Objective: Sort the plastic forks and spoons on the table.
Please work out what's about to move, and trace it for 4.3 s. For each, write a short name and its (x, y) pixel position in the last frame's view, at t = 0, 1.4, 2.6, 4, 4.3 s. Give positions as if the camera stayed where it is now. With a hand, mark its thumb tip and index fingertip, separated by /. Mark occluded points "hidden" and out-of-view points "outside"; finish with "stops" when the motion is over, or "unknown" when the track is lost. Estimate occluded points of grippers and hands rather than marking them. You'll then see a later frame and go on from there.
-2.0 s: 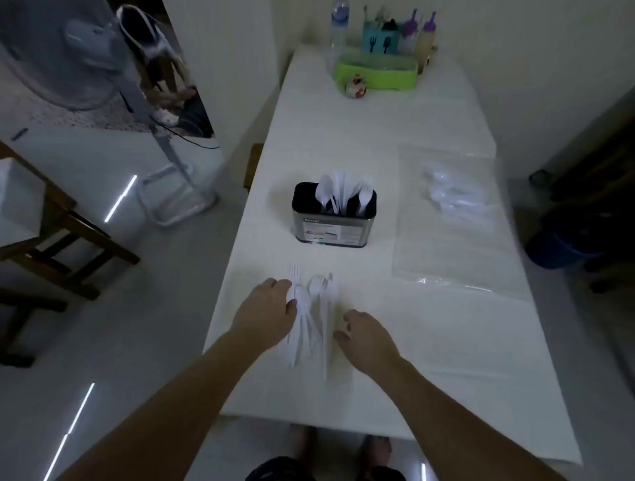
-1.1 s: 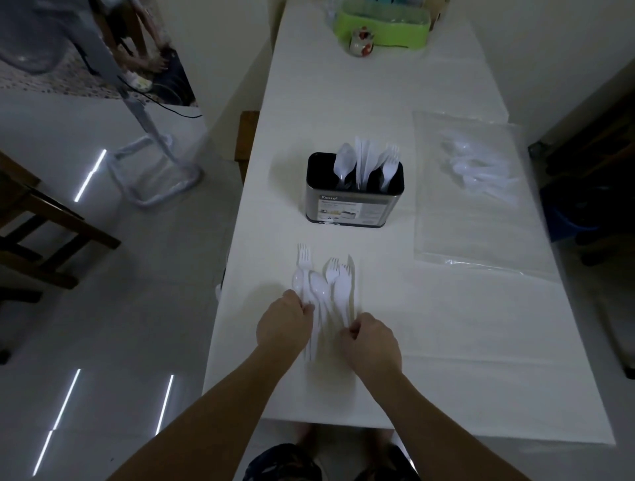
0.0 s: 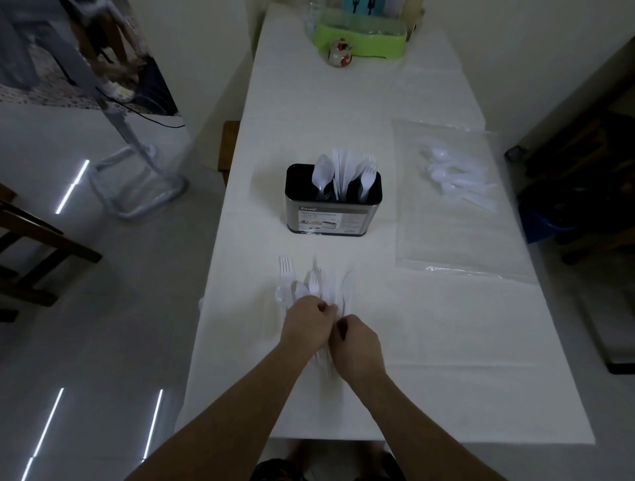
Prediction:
bunch of white plastic knives: (344, 300) (277, 295) (243, 298) (259, 306) (258, 306)
left hand: (331, 302)/(331, 320) (281, 289)/(287, 302) (260, 289)/(271, 299) (278, 327)/(277, 337) (273, 329)/(274, 338)
right hand: (334, 324)/(337, 332) (327, 330)/(335, 338) (317, 332)/(322, 341) (313, 339)/(316, 348) (313, 341)/(317, 350)

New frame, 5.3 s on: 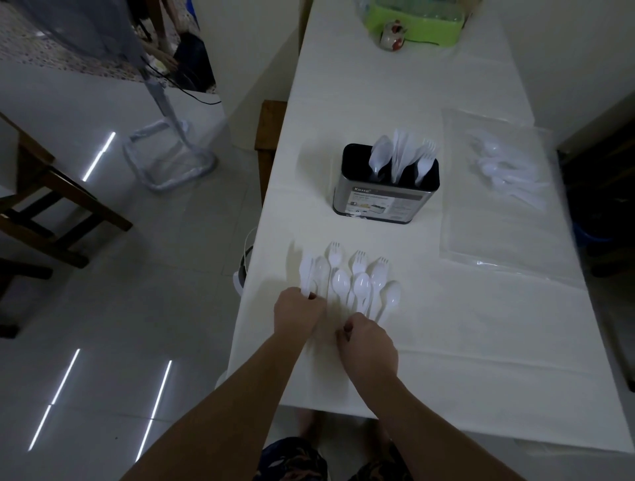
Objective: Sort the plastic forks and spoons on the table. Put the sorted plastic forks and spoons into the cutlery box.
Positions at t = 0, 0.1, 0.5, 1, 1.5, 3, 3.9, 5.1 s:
bunch of white plastic knives: (307, 279) (303, 278) (296, 278) (290, 277) (289, 276) (403, 211) (424, 190) (437, 139)
left hand: (317, 305)/(316, 312) (315, 304)/(313, 311) (307, 300)/(309, 310) (302, 300)/(304, 309) (302, 298)/(303, 307) (392, 219)/(409, 235) (408, 207)/(415, 218) (382, 190)/(385, 183)
right hand: (342, 325)/(347, 328) (344, 325)/(348, 329) (338, 320)/(342, 327) (336, 308)/(336, 312) (327, 320)/(328, 324) (412, 195)/(416, 193) (437, 178)/(434, 178) (466, 107)/(461, 109)

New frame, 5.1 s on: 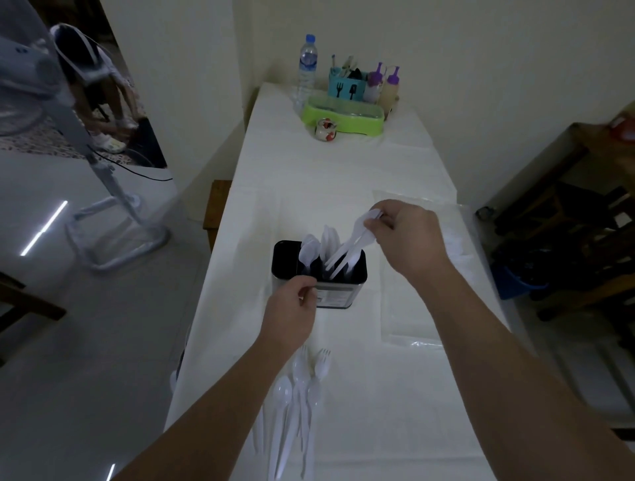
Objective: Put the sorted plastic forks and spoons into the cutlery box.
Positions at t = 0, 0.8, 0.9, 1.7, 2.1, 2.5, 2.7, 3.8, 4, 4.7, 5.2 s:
bunch of white plastic knives: (352, 245) (329, 249) (328, 245) (333, 252) stops
bunch of white plastic spoons: (281, 412) (281, 412) (281, 412) (281, 412) (281, 412) (230, 402) (237, 401) (242, 400) (233, 396) (260, 394) (245, 385)
left hand: (311, 289)/(315, 280) (280, 303)/(286, 296) (277, 306)/(283, 298) (236, 372)/(240, 377) (251, 397)/(243, 407) (245, 397)/(237, 409) (243, 400)/(239, 409) (254, 383)/(260, 396) (251, 382)/(255, 393) (280, 384)/(278, 398) (255, 374)/(261, 385)
right hand: (372, 218)/(369, 218) (337, 240)/(331, 241) (334, 243)/(334, 236) (324, 385)/(326, 391) (310, 414)/(319, 427) (314, 419)/(321, 442) (315, 420)/(319, 437) (297, 411)/(297, 417) (302, 420)/(309, 426) (283, 412)/(272, 424) (288, 427)/(297, 438)

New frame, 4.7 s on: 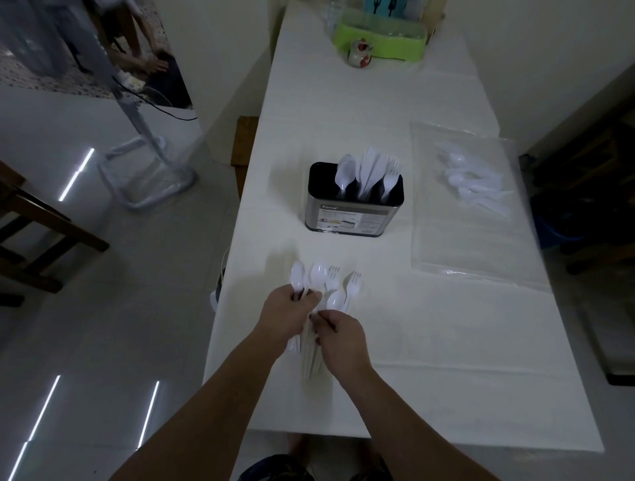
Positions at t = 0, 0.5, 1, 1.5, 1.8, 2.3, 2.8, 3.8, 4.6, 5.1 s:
bunch of white plastic spoons: (305, 288) (290, 281) (295, 289) (271, 277) (261, 274) (310, 272) (327, 262) (358, 240) (370, 174) (369, 166)
left hand: (316, 294)/(315, 305) (292, 286)/(297, 296) (305, 287)/(303, 303) (279, 273)/(284, 291) (270, 271)/(281, 282) (313, 272)/(325, 282) (328, 265)/(333, 282) (353, 253)/(345, 249) (367, 198)/(353, 188) (328, 217)/(327, 197)
right hand: (319, 318)/(309, 327) (322, 332)/(330, 342) (307, 329)/(315, 346) (311, 332)/(316, 340) (310, 338)/(314, 350) (320, 283)/(317, 302) (334, 281)/(330, 296) (353, 234)/(356, 228) (376, 155)/(372, 156) (381, 142)/(377, 139)

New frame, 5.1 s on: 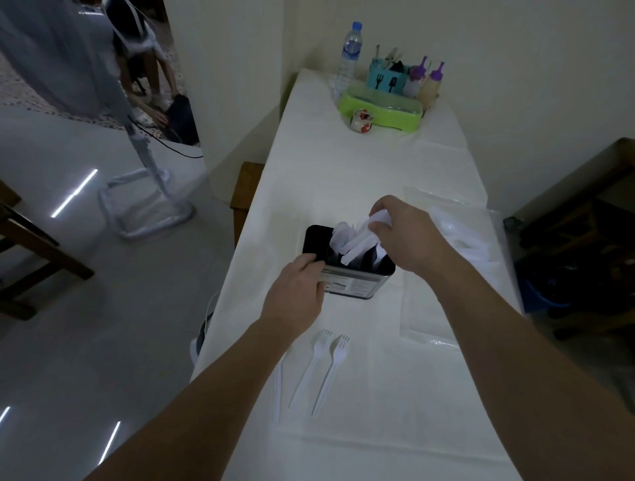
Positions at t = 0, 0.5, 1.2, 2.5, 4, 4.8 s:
bunch of white plastic spoons: (363, 239) (345, 247) stops
bunch of white plastic forks: (313, 367) (313, 367) (313, 367) (330, 364) (347, 343) (387, 289)
left hand: (319, 282)/(320, 261) (320, 292)/(320, 267) (305, 286)/(312, 266) (314, 356)/(309, 362) (344, 355)/(341, 357) (373, 305)/(384, 299)
right hand: (375, 219)/(372, 216) (349, 241)/(347, 235) (347, 256)/(354, 234) (341, 378)/(342, 393) (349, 343)/(355, 355) (402, 271)/(393, 269)

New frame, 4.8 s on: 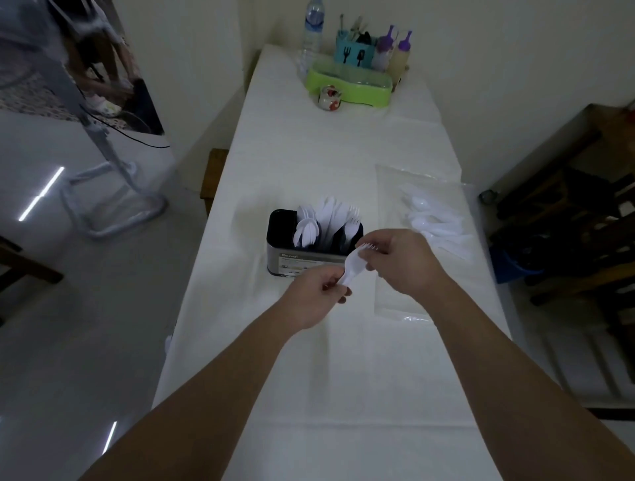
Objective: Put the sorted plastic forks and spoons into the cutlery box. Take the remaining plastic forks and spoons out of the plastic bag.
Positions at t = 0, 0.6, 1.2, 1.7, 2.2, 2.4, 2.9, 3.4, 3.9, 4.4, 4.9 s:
bunch of white plastic forks: (351, 271) (364, 230) (351, 236) stops
clear plastic bag of cutlery: (435, 241) (435, 241) (435, 241) (435, 241) (435, 241) (435, 241) (435, 241) (439, 234) (438, 253) (437, 295) (429, 304)
left hand: (341, 287)/(353, 280) (324, 285)/(327, 264) (323, 291)/(325, 267) (325, 291)/(326, 268) (385, 300)/(378, 302) (404, 306)/(401, 321) (429, 308)/(431, 318) (427, 309)/(432, 317) (425, 319)/(435, 328) (383, 332)/(387, 336) (360, 332)/(364, 323)
right hand: (367, 251)/(358, 249) (384, 205)/(376, 201) (364, 228)/(358, 226) (367, 231)/(371, 212) (459, 285)/(457, 278) (483, 292)/(479, 286) (466, 321)/(463, 308) (489, 356)/(482, 340) (466, 367)/(469, 357) (404, 378)/(401, 372) (446, 304)/(445, 300)

